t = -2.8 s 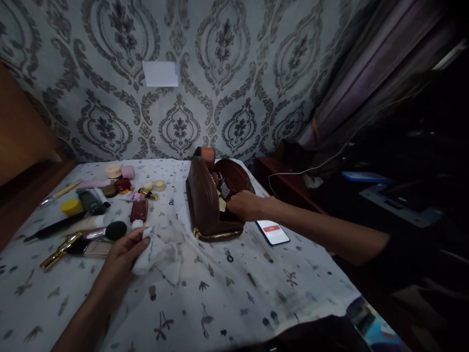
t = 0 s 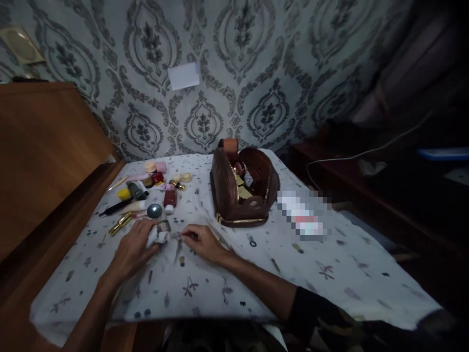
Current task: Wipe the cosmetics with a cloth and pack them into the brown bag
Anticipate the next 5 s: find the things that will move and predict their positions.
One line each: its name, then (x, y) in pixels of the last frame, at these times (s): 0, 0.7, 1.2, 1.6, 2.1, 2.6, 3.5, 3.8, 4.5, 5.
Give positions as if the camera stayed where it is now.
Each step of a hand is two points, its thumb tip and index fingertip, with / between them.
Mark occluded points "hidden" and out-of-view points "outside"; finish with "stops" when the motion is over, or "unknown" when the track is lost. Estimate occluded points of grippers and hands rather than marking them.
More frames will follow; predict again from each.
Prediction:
white cloth: (158, 236) (187, 211) (193, 203) (188, 212) (177, 210) (166, 213) (160, 213) (165, 212) (172, 213) (178, 218)
beige foundation bottle with black cap: (163, 226) (197, 226) (200, 219) (198, 221) (186, 226) (179, 225) (176, 221) (179, 223) (186, 221) (199, 212)
left hand: (155, 241)/(159, 225) (186, 207)/(183, 196) (182, 201)/(183, 208) (187, 212)/(183, 214) (182, 206)/(175, 203) (169, 198)/(167, 199) (166, 197)/(164, 199) (167, 199)/(168, 198) (169, 198)/(171, 207) (178, 202)/(178, 212)
right hand: (182, 238)/(180, 239) (186, 230)/(186, 215) (192, 219)/(192, 210) (191, 222)/(189, 214) (182, 236)/(181, 220) (183, 235)/(180, 219) (187, 228)/(182, 219) (186, 229)/(183, 223) (190, 222)/(190, 219) (192, 218)/(198, 216)

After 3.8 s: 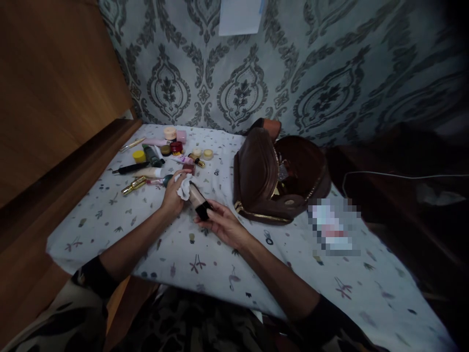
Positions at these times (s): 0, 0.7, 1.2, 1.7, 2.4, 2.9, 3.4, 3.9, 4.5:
white cloth: (184, 187) (192, 189) (197, 196) (204, 212) (190, 201) (193, 205) (195, 210) (198, 186) (201, 192)
beige foundation bottle with black cap: (199, 202) (207, 202) (224, 196) (226, 195) (209, 197) (211, 198) (215, 201) (218, 195) (212, 207)
left hand: (189, 173)/(189, 172) (192, 172)/(191, 183) (201, 179)/(197, 189) (215, 200)/(209, 207) (198, 175)/(193, 180) (203, 178)/(196, 190) (211, 191)/(208, 193) (197, 180)/(196, 171) (199, 180)/(204, 178)
right hand: (208, 212)/(202, 203) (213, 204)/(210, 200) (215, 201)/(220, 199) (230, 192)/(220, 194) (209, 203)/(210, 211) (209, 202)/(211, 211) (210, 203)/(213, 213) (213, 205)/(214, 202) (204, 215)/(204, 208)

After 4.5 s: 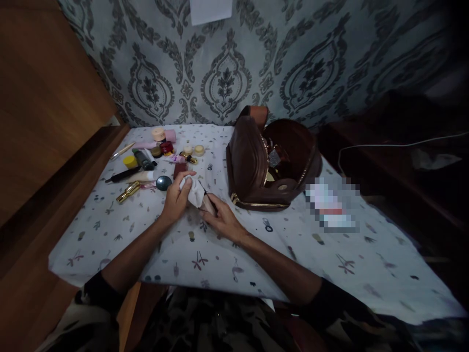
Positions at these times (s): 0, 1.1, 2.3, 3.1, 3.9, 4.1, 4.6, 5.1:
white cloth: (193, 190) (203, 192) (199, 186) (200, 188) (210, 205) (215, 214) (192, 187) (207, 219)
beige foundation bottle with black cap: (207, 203) (215, 202) (209, 205) (211, 194) (210, 187) (212, 186) (209, 196) (210, 190)
left hand: (190, 178)/(195, 175) (204, 192)/(204, 175) (204, 188)/(201, 183) (201, 190)/(200, 187) (203, 202)/(211, 201) (210, 212)/(218, 210) (191, 187)/(190, 178) (211, 216)/(209, 216)
right hand: (199, 212)/(199, 205) (213, 192)/(209, 198) (208, 199)/(211, 192) (214, 189)/(214, 187) (213, 190)/(213, 180) (214, 187)/(214, 183) (210, 193)/(207, 193) (214, 189)/(214, 186)

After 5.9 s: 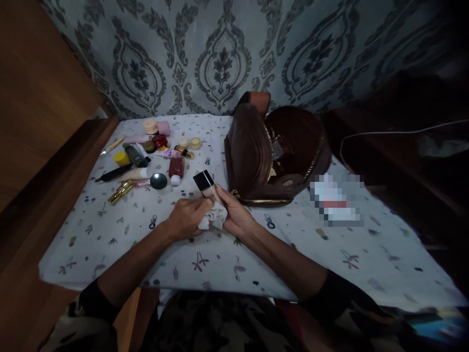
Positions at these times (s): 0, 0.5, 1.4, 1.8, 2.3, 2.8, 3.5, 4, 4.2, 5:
white cloth: (214, 217) (211, 213) (199, 197) (201, 206) (208, 212) stops
beige foundation bottle with black cap: (207, 188) (211, 184) (214, 190) (223, 187) (327, 113) (303, 152) (298, 158) (297, 160) (293, 163) hidden
left hand: (211, 215)/(211, 213) (206, 209)/(208, 207) (199, 199)/(200, 196) (201, 205)/(203, 198) (205, 209)/(212, 204) (206, 205)/(213, 199) (203, 208)/(211, 200) stops
right hand: (213, 185)/(211, 188) (215, 184)/(214, 186) (215, 191)/(208, 191) (216, 201)/(218, 184) (311, 130)/(324, 100) (299, 160)/(298, 147) (313, 158)/(298, 151) (301, 163)/(302, 150) (304, 156)/(289, 150) (295, 159)/(290, 162)

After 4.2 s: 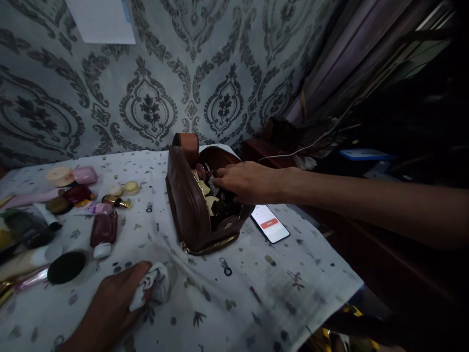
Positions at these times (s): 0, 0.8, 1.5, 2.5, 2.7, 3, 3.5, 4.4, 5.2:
right hand: (232, 194)/(220, 188) (227, 196)/(225, 198) (226, 176)/(221, 177) (223, 180)/(216, 179) (223, 181)/(216, 178) (223, 181)/(215, 179) (232, 197)/(223, 193) (228, 197)/(219, 185) (194, 249)/(219, 256)

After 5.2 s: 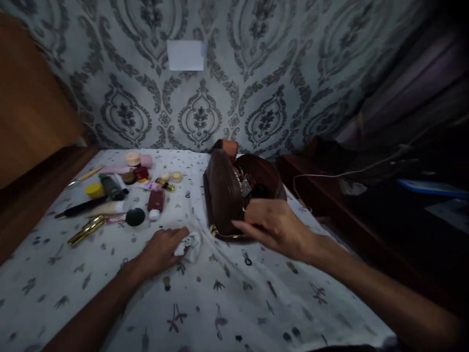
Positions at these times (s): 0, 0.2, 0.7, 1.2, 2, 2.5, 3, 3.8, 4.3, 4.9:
white cloth: (189, 245) (188, 244) (180, 236) (175, 232) (165, 218) (177, 227) (156, 213) (183, 226) (173, 220) (160, 213)
maroon bottle with white cap: (156, 202) (156, 202) (156, 202) (152, 201) (185, 212) (185, 230) (176, 224) (186, 232) (176, 226) (174, 232)
left hand: (181, 248)/(186, 241) (181, 247)/(185, 241) (174, 239)/(176, 227) (171, 240)/(174, 228) (162, 222)/(168, 207) (181, 225)/(180, 210) (163, 208)/(160, 202) (179, 229)/(189, 217) unknown
right hand: (233, 219)/(250, 233) (211, 253)/(231, 265) (166, 218)/(174, 228) (146, 217)/(152, 193) (178, 219)/(178, 209) (181, 238)/(183, 221) (184, 231)/(185, 218) (183, 238)/(183, 232) (187, 239)/(190, 233) (182, 240)/(194, 238)

